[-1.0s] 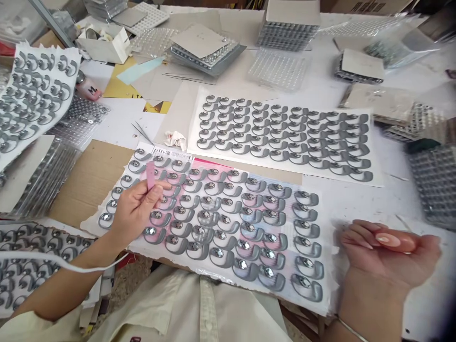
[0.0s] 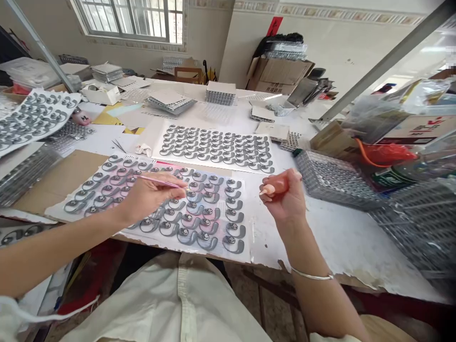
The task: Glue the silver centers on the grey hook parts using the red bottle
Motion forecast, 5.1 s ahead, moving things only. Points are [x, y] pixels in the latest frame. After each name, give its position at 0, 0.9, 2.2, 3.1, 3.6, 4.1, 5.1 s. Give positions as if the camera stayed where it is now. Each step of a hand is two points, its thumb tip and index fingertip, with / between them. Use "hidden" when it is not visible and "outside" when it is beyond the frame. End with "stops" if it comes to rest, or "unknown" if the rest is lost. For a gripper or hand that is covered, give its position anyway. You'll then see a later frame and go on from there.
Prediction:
red glue bottle: [281, 183] [240, 155] [231, 160] stops
flat pink picker stick: [149, 172] [208, 181] [211, 194] stops
right hand: [290, 168]/[281, 181] [236, 148]/[237, 158] [223, 157]/[226, 165] [222, 161]/[224, 166] [225, 157]/[227, 165] stops

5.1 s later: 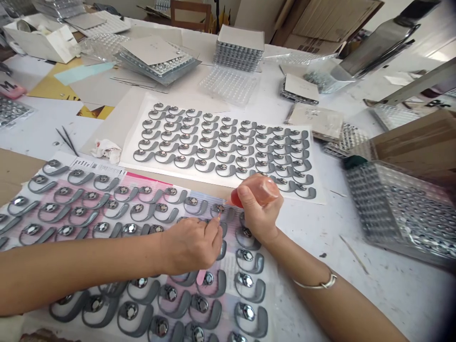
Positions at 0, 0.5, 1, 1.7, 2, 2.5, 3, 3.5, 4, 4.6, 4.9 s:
red glue bottle: [254, 194] [253, 196] [256, 195] [256, 201] [257, 203] [257, 205] [255, 207] [253, 206] [253, 206] [299, 186] [265, 210]
flat pink picker stick: [209, 250] [208, 250] [207, 251] [207, 250] [206, 249] [202, 243] [198, 223] [195, 210] [195, 207] [184, 198] [187, 264]
left hand: [215, 234]/[218, 229] [214, 234]/[218, 229] [214, 233]/[219, 228] [217, 234]/[219, 228] [216, 233]/[219, 228] [209, 232]/[216, 228] [212, 217]/[217, 223] [211, 215]/[219, 215] [210, 214]/[217, 215] [206, 209]/[209, 207] [202, 253]/[213, 247]
right hand: [238, 185]/[240, 196] [236, 186]/[238, 198] [238, 187]/[240, 200] [236, 193]/[241, 202] [236, 195]/[243, 203] [234, 198]/[242, 205] [233, 200]/[238, 207] [232, 199]/[236, 206] [232, 199]/[235, 205] [310, 164]/[294, 188] [252, 198]/[254, 210]

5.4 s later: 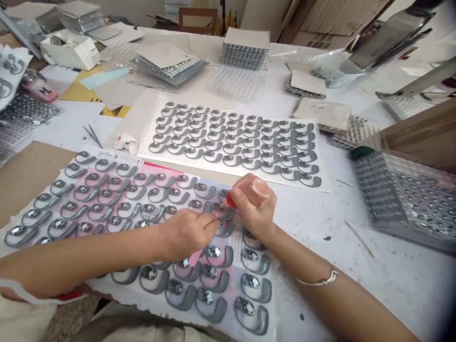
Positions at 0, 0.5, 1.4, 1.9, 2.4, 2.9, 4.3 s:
red glue bottle: [249, 193] [247, 193] [249, 194] [248, 194] [250, 195] [250, 195] [253, 204]
flat pink picker stick: [203, 241] [204, 243] [203, 244] [203, 244] [203, 244] [203, 246] [198, 233]

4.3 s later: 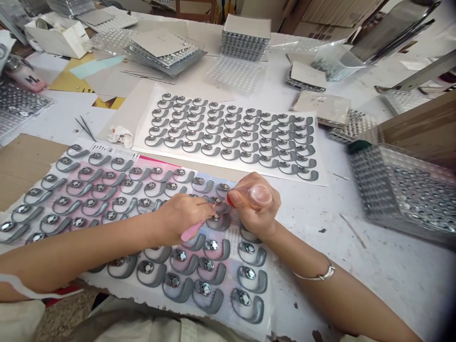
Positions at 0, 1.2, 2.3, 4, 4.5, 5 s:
flat pink picker stick: [195, 227] [191, 202] [191, 200] hidden hidden [171, 281]
left hand: [205, 217]/[214, 215] [207, 206]/[214, 208] [207, 205]/[212, 208] unknown

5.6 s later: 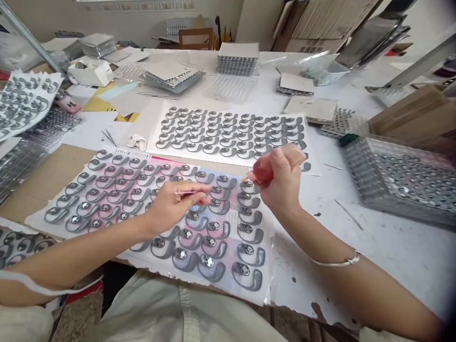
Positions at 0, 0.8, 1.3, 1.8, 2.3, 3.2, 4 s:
red glue bottle: [276, 163] [251, 170] [235, 178] [232, 180] [233, 180] [235, 182] [249, 190]
flat pink picker stick: [190, 192] [200, 224] [203, 234] stops
left hand: [208, 194]/[212, 188] [205, 217]/[219, 208] [209, 223]/[216, 217] [210, 224]/[216, 217] [210, 222]/[215, 218] [206, 223]/[215, 218] [200, 227]/[213, 223]
right hand: [273, 147]/[272, 168] [241, 163]/[243, 177] [220, 176]/[227, 186] [216, 177]/[223, 187] [217, 176]/[223, 187] [218, 179]/[224, 188] [237, 186]/[239, 190]

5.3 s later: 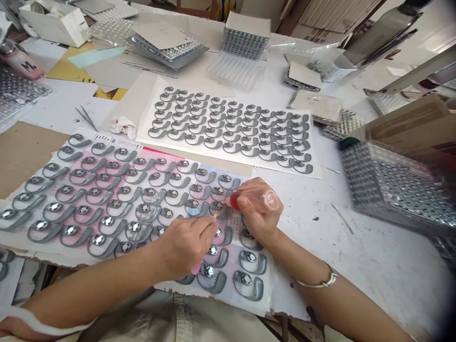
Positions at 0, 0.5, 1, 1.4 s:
red glue bottle: [255, 200] [257, 205] [257, 209] [246, 223]
right hand: [238, 196]/[237, 202] [239, 200]/[240, 206] [237, 204]/[239, 210] [225, 223]/[235, 214]

